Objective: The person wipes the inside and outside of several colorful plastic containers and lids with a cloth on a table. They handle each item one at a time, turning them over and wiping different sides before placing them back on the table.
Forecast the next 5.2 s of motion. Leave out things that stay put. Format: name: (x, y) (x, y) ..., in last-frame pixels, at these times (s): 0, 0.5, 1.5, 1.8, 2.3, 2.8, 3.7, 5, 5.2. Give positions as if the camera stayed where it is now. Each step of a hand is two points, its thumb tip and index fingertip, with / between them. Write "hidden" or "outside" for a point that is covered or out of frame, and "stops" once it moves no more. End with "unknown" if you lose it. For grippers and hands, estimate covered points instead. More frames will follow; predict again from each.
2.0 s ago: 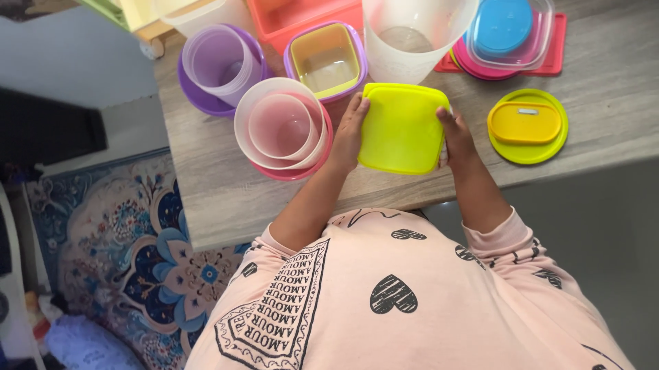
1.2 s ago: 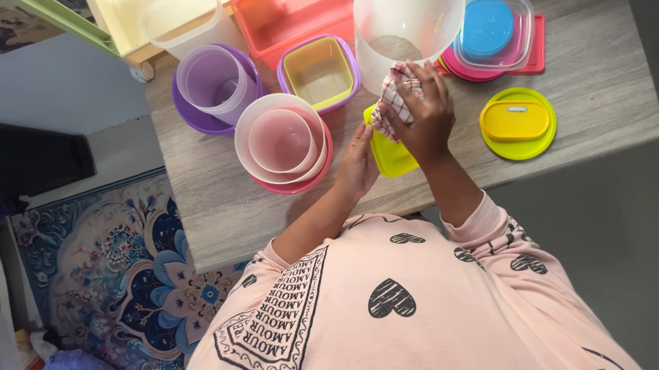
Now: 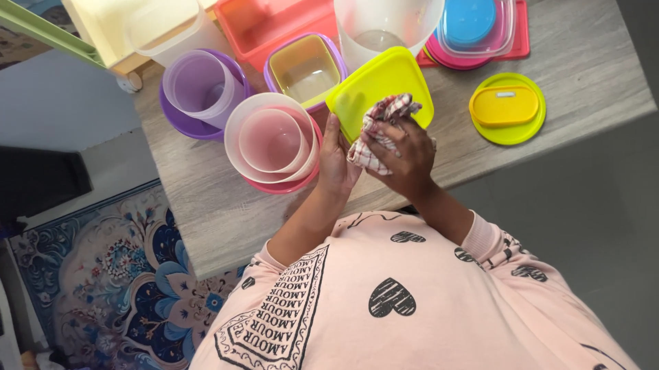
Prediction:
lime green square lid: (381, 98) (408, 110) (357, 113) (358, 120) (375, 118) (475, 126) (493, 118) (508, 130) (508, 130)
red and white checkered cloth: (379, 132) (366, 107) (419, 102) (379, 165) (375, 154) stops
clear square lid: (476, 21) (476, 21) (476, 21) (476, 21) (476, 21) (476, 21) (476, 21) (467, 102) (425, 119)
left hand: (332, 115)/(351, 98) (348, 127)/(362, 109) (317, 120)/(328, 106) (310, 128)/(319, 114) (371, 153)/(376, 130) (462, 154)/(487, 147) (495, 116)/(505, 103) (430, 96)/(427, 78) (383, 123)/(375, 107)
right hand: (367, 154)/(368, 135) (351, 138)/(352, 113) (409, 111)/(421, 95) (370, 164)/(372, 140) (445, 104)/(421, 91) (502, 137)/(533, 111) (507, 117)/(511, 97) (512, 88)/(512, 60) (465, 102)/(461, 74)

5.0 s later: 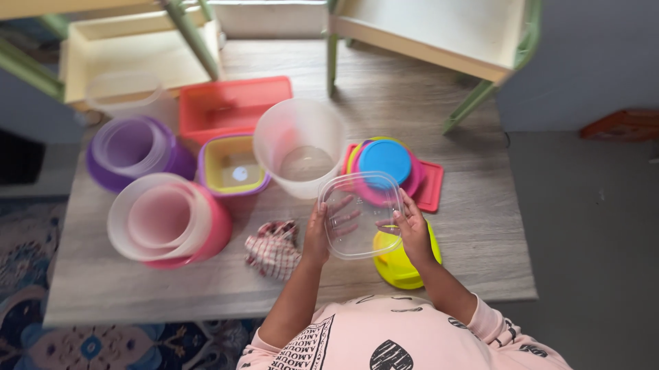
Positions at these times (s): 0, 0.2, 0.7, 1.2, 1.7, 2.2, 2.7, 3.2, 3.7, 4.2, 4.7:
red and white checkered cloth: (273, 249) (273, 249) (263, 261) (253, 270) (166, 251) (241, 220) (227, 226) (237, 237) (223, 253) (218, 253) (205, 256)
clear square lid: (361, 215) (322, 220) (202, 234) (186, 236) (237, 211) (258, 239) (248, 233) (249, 240) (247, 233) (253, 233) (259, 226)
left hand: (322, 203)/(327, 186) (272, 217)/(274, 199) (129, 251)/(129, 229) (109, 252)/(110, 229) (167, 237)/(178, 208) (204, 240)/(220, 214) (187, 239)/(208, 215) (190, 240)/(209, 218) (180, 233)/(202, 212) (186, 230)/(208, 210) (187, 226)/(209, 206)
right hand: (396, 213)/(400, 189) (354, 216)/(357, 190) (264, 253)/(264, 215) (257, 271)/(245, 256) (171, 247)/(180, 228) (240, 220)/(245, 194) (224, 226)/(229, 206) (233, 242)/(240, 213) (223, 263)/(221, 234) (222, 264)/(217, 231) (219, 275)/(195, 251)

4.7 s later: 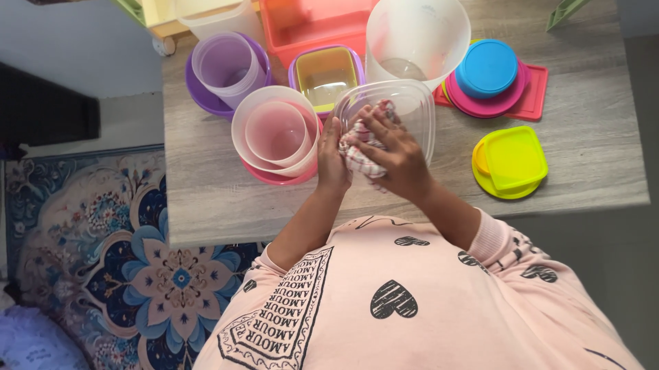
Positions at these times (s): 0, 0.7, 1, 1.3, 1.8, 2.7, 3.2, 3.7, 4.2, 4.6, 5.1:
red and white checkered cloth: (364, 144) (374, 141) (461, 125) (452, 104) (386, 147) (368, 148) (361, 142) (395, 103) (414, 103) (397, 119) (371, 112)
clear square lid: (387, 127) (386, 124) (403, 129) (407, 130) (406, 126) (387, 123) (391, 118) (399, 129) (389, 126) (383, 124) (405, 123)
left hand: (333, 120)/(349, 101) (338, 117)/(349, 100) (370, 115)/(359, 90) (349, 125)/(369, 111) (352, 133)/(372, 113) (332, 133)/(352, 116) (341, 135)/(357, 118) (346, 134)/(367, 121) (339, 140)/(359, 125) (335, 136)/(354, 120) (342, 146)/(362, 125)
right hand: (366, 168)/(352, 140) (382, 181)/(376, 139) (430, 166)/(441, 117) (454, 126)/(449, 93) (384, 189)/(381, 149) (367, 175)/(361, 154) (362, 166)/(356, 141) (383, 117)/(390, 82) (403, 125)/(409, 92) (387, 135)/(394, 102) (368, 140)/(367, 112)

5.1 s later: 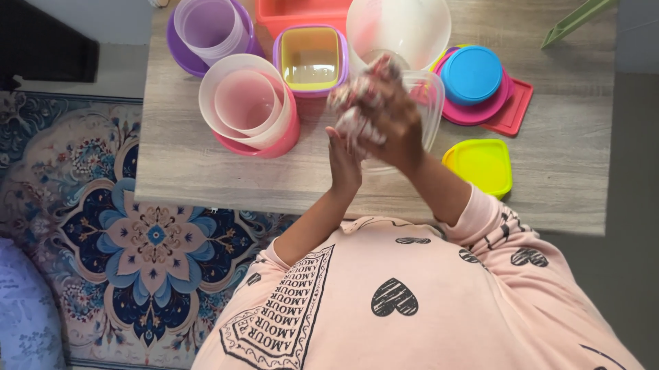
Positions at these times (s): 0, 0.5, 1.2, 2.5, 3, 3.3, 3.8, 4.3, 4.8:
red and white checkered cloth: (362, 103) (336, 135) (368, 129) (377, 164) stops
clear square lid: (396, 118) (377, 123) (371, 122) (411, 139) (496, 180) (491, 177) (490, 174) (516, 176) (516, 176)
round blue lid: (472, 74) (472, 74) (472, 74) (472, 74) (472, 74) (472, 74) (472, 74) (491, 97) (494, 101)
left hand: (329, 134)/(353, 115) (293, 140)/(326, 117) (314, 114)/(339, 107) (387, 149)/(396, 142) (479, 208)/(498, 207) (477, 198)/(490, 195) (484, 175)/(491, 169) (511, 110)/(505, 84) (523, 92)/(509, 71)
right hand: (356, 131)/(358, 103) (328, 161)/(332, 139) (365, 153)/(374, 124) (490, 147)/(450, 127) (533, 183)/(536, 171) (524, 180)/(538, 171) (516, 164)/(537, 147) (512, 130)/(547, 87) (546, 99)/(557, 77)

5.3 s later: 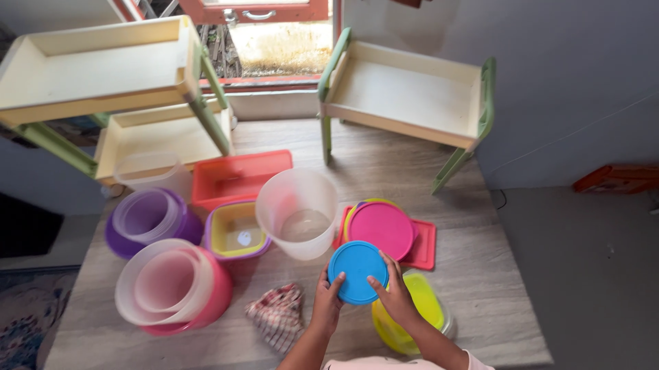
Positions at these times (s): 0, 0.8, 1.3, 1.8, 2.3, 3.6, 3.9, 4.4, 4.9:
red and white checkered cloth: (277, 317) (264, 352) (283, 345) (230, 296) (244, 282) (221, 309) (249, 275) (236, 280) (210, 317)
round blue lid: (357, 272) (242, 309) (256, 301) (261, 269) (247, 291) (266, 284) (256, 294) stops
left hand: (341, 274)/(334, 261) (195, 313)/(208, 297) (205, 303)/(223, 288) (203, 279)/(221, 270) (195, 286)/(213, 278) (214, 284)/(233, 284) (209, 282)/(227, 283) (209, 287)/(229, 279) (200, 296)/(219, 290)
right hand: (370, 278)/(382, 253) (227, 339)/(245, 297) (273, 326)/(277, 318) (214, 318)/(223, 288) (227, 300)/(236, 271) (199, 334)/(198, 310) (230, 291)/(238, 261) (220, 304)/(219, 279) (193, 344)/(190, 315)

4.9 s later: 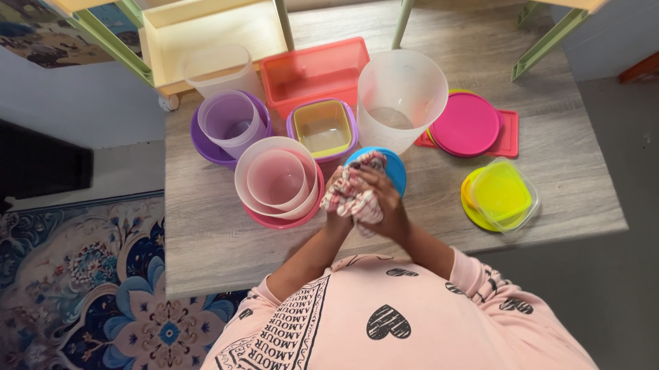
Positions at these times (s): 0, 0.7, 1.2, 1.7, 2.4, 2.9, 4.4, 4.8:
red and white checkered cloth: (353, 191) (400, 162) (387, 180) (386, 186) (395, 189) (405, 172) (415, 155) (391, 172)
round blue lid: (376, 177) (366, 178) (367, 174) (361, 184) (382, 163) (372, 172) (383, 159) (418, 155)
left hand: (338, 173)/(354, 168) (353, 178)/(353, 186) (352, 186)/(355, 184) (341, 188)/(340, 193) (345, 188)/(354, 175) (349, 173)/(351, 179) (361, 168)/(360, 178) (360, 172)/(377, 168)
right hand: (352, 211)/(354, 183) (384, 168)/(392, 144) (370, 190)/(379, 171) (370, 197)/(373, 183) (393, 201)/(394, 171) (386, 188)/(392, 162) (403, 179)/(406, 148) (386, 194)/(377, 173)

